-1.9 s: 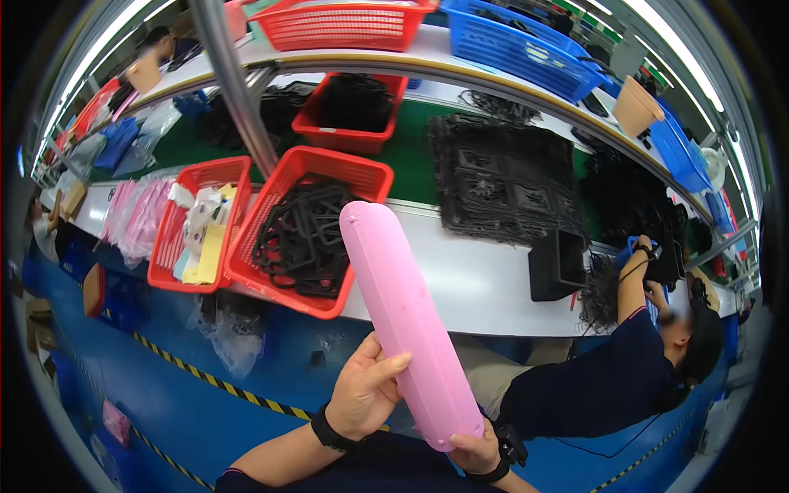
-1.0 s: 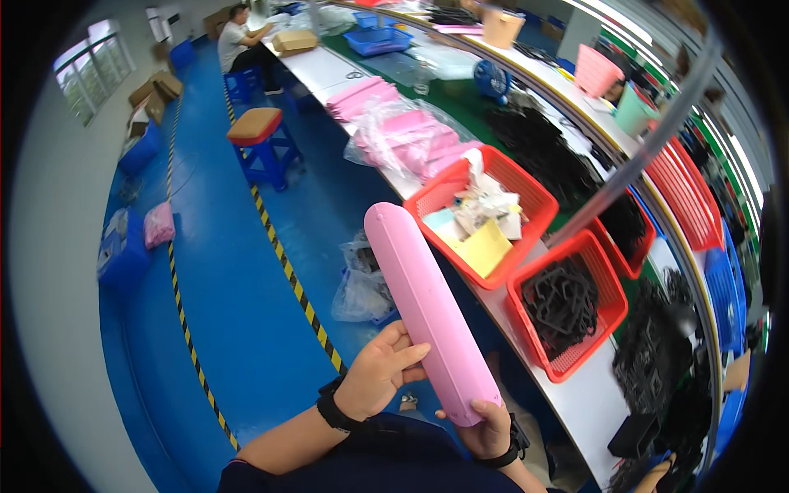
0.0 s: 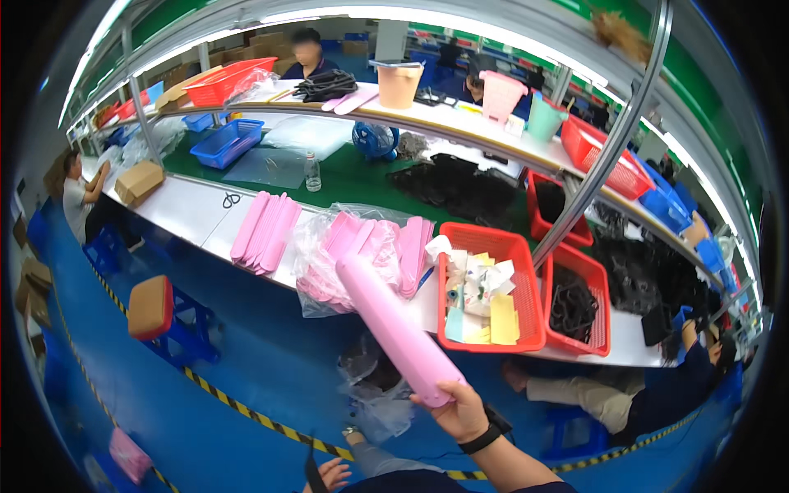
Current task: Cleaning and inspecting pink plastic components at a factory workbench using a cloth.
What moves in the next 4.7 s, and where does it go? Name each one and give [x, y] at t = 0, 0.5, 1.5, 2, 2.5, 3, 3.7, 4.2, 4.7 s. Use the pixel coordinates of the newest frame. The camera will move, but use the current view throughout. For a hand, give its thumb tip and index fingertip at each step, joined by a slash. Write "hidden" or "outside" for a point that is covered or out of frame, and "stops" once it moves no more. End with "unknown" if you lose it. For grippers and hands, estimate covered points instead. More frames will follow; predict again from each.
long pink plastic piece: [397, 330] [354, 254] [402, 158] [429, 162] [436, 157] hidden hidden [413, 168] [319, 213]
left hand: [338, 463]/[341, 457] [269, 394]/[279, 390] [219, 257]/[222, 252] [220, 262]/[218, 256] [222, 265]/[214, 259] [223, 265]/[219, 261] [223, 267]/[222, 259] [224, 269]/[225, 256] [219, 254]/[223, 246]
right hand: [443, 382]/[427, 365] [377, 312]/[377, 295] [409, 165]/[412, 166] [439, 159]/[437, 159] [437, 162]/[439, 164] [438, 163]/[437, 164] [434, 162]/[435, 161] [417, 172]/[417, 171] [311, 242]/[316, 239]

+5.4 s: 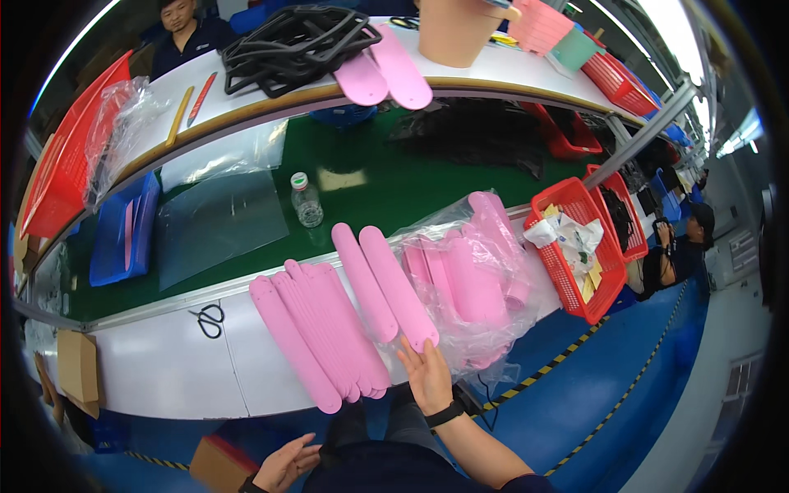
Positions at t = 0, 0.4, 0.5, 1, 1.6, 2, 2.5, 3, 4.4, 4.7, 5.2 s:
long pink plastic piece: [398, 287] [408, 306] [386, 312] [380, 322] [358, 332] [332, 339] [260, 382] [228, 428] [112, 462] [89, 435] [76, 414]
long pink plastic piece: [362, 282] [362, 282] [362, 282] [362, 282] [362, 282] [362, 282] [362, 282] [356, 272] [99, 468] [83, 444] [70, 424]
white cloth: [540, 233] [540, 233] [540, 233] [540, 233] [518, 269] [429, 362] [387, 317] hidden [164, 432] [179, 382] hidden
left hand: [304, 454]/[310, 440] [362, 358]/[377, 349] [378, 340]/[389, 327] [374, 333]/[376, 327] [360, 346]/[359, 337] [337, 354]/[336, 345] [264, 395]/[266, 385] [246, 434]/[229, 423] [108, 460]/[108, 452] [85, 436]/[87, 433] [70, 406]/[72, 405]
right hand: [430, 342]/[415, 334] [444, 381]/[430, 370] [437, 385]/[419, 374] [552, 248]/[552, 251] [537, 266]/[536, 265] [433, 342]/[431, 333] [368, 313]/[377, 314] [388, 303]/[389, 291] [149, 445]/[152, 442] [167, 393]/[173, 390] [102, 384]/[101, 372]

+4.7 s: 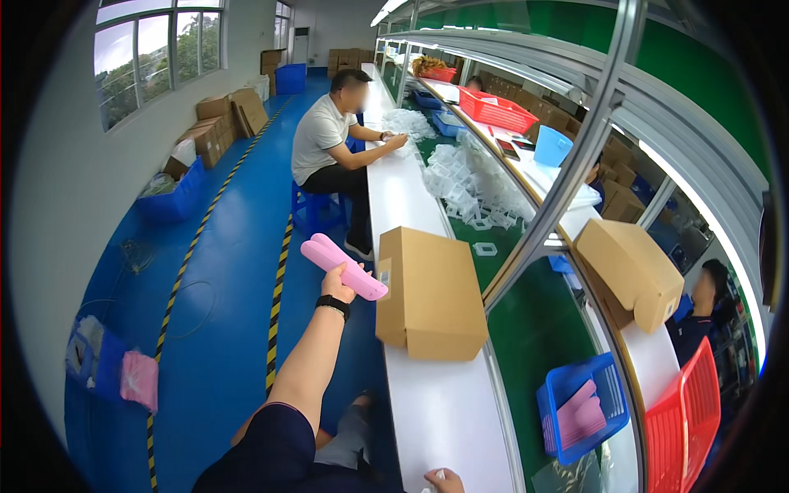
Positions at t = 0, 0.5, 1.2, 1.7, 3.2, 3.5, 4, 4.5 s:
long pink plastic piece: [344, 270] [354, 213] [375, 210] [375, 209] [465, 387] outside outside outside
long pink plastic piece: [330, 249] [342, 197] [364, 195] [365, 194] [505, 384] outside outside outside
white cloth: [435, 481] hidden hidden hidden [394, 472] outside outside hidden
left hand: [344, 263]/[344, 260] [365, 207]/[365, 208] [375, 204]/[376, 206] [376, 202]/[377, 204] [451, 400]/[462, 399] outside outside unknown
right hand: [428, 475]/[427, 474] [404, 306]/[415, 304] [377, 208]/[385, 204] [374, 207]/[383, 203] [401, 467]/[400, 464] outside outside unknown

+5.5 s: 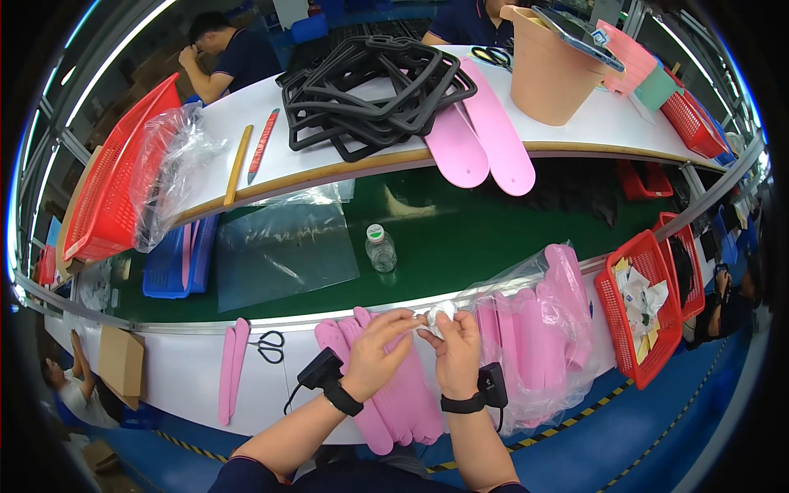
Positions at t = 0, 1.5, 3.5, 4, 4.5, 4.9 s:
long pink plastic piece: [227, 376] [227, 376] [203, 361] [196, 361] [181, 374] [160, 390]
white cloth: [441, 316] [218, 399] [245, 375] [247, 378] [234, 370] [301, 471]
small clear plastic bottle: [380, 249] [179, 413] [164, 369] stops
left hand: [403, 333]/[406, 314] [191, 424]/[176, 400] [248, 398]/[231, 378] [246, 398]/[228, 378] [234, 400]/[232, 392] [224, 412]/[228, 401]
right hand: [442, 318]/[443, 312] [216, 405]/[219, 393] [246, 376]/[243, 369] [246, 385]/[244, 379] [232, 372]/[234, 366] [301, 465]/[303, 463]

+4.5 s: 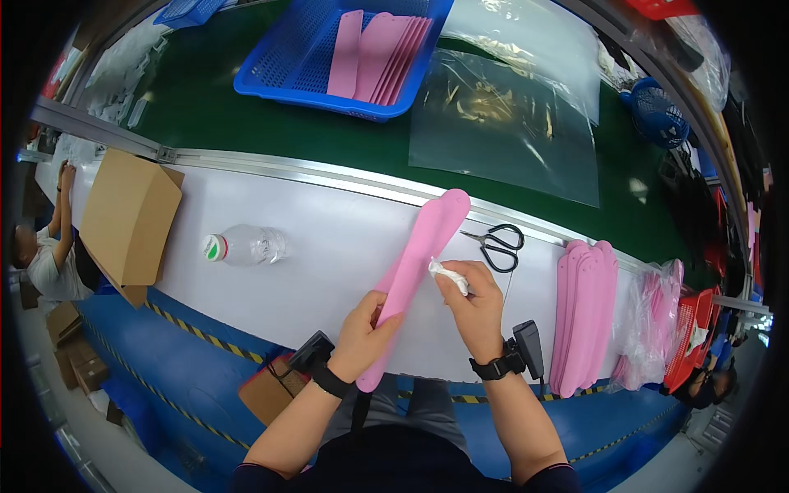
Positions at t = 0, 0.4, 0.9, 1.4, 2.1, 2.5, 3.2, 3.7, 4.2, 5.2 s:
long pink plastic piece: [404, 290] [542, 380] [600, 436] [610, 443] stops
long pink plastic piece: [411, 243] [411, 243] [411, 243] [411, 243] [484, 397] [538, 437] [528, 442] [535, 442] [534, 441] [447, 361]
white cloth: [448, 275] [502, 425] [505, 404] [523, 414] [552, 410] [591, 423] [581, 428] [599, 442] [633, 399] [516, 415]
left hand: [399, 319]/[393, 304] [447, 358]/[449, 335] [489, 393]/[489, 370] [453, 315]/[442, 297] [473, 399]/[478, 347] [516, 448]/[533, 390] [510, 452]/[527, 400] [514, 458]/[533, 400] [518, 454]/[536, 396] [445, 346]/[461, 323]
right hand: [442, 278]/[444, 268] [507, 418]/[505, 414] [516, 418]/[516, 410] [520, 418]/[524, 410] [547, 416]/[547, 403] [581, 428]/[591, 414] [552, 448]/[565, 442] [592, 446]/[604, 431] [618, 409]/[624, 395] [507, 421]/[507, 410]

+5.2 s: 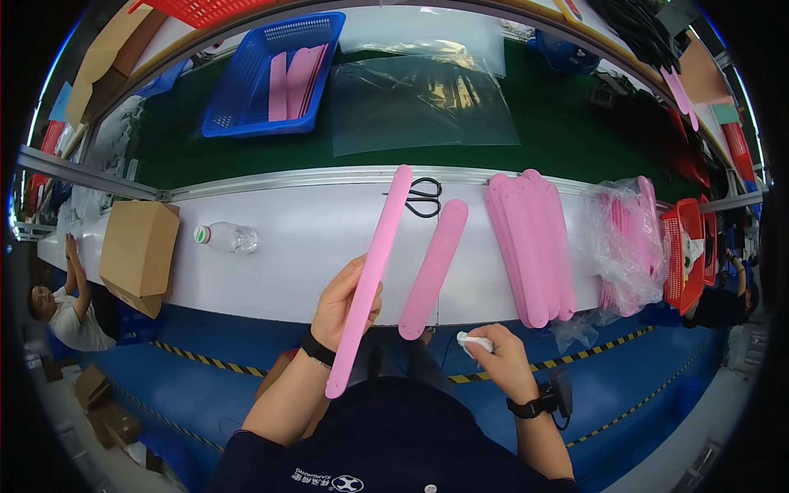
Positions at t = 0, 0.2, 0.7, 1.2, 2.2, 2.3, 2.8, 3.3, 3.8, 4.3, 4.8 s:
long pink plastic piece: [434, 269] [434, 269] [434, 269] [434, 269] [434, 269] [434, 269] [434, 269] [434, 269] [440, 258] [454, 296] [454, 302]
long pink plastic piece: [370, 281] [357, 276] [369, 286] [387, 326] [367, 251] [381, 260] [354, 258] [335, 244] [340, 250] stops
white cloth: [475, 343] [462, 344] [464, 308] [467, 228] [399, 341] [404, 318] [462, 352] [460, 364] [462, 367] [516, 350] [489, 335]
left hand: [363, 267]/[378, 251] [366, 270]/[389, 258] [372, 286]/[401, 286] [396, 311]/[435, 306] [344, 231]/[407, 245] [348, 234]/[408, 252] [313, 227]/[375, 204] [336, 230]/[345, 227] [429, 301]/[415, 268] [401, 304]/[439, 297] [409, 303]/[453, 314]
right hand: [465, 349]/[465, 340] [463, 346]/[457, 337] [467, 309]/[459, 297] [476, 232]/[468, 216] [407, 346]/[404, 329] [404, 329]/[402, 312] [460, 357]/[460, 339] [463, 368]/[463, 363] [462, 373]/[464, 362] [513, 355]/[513, 344] [487, 341]/[484, 324]

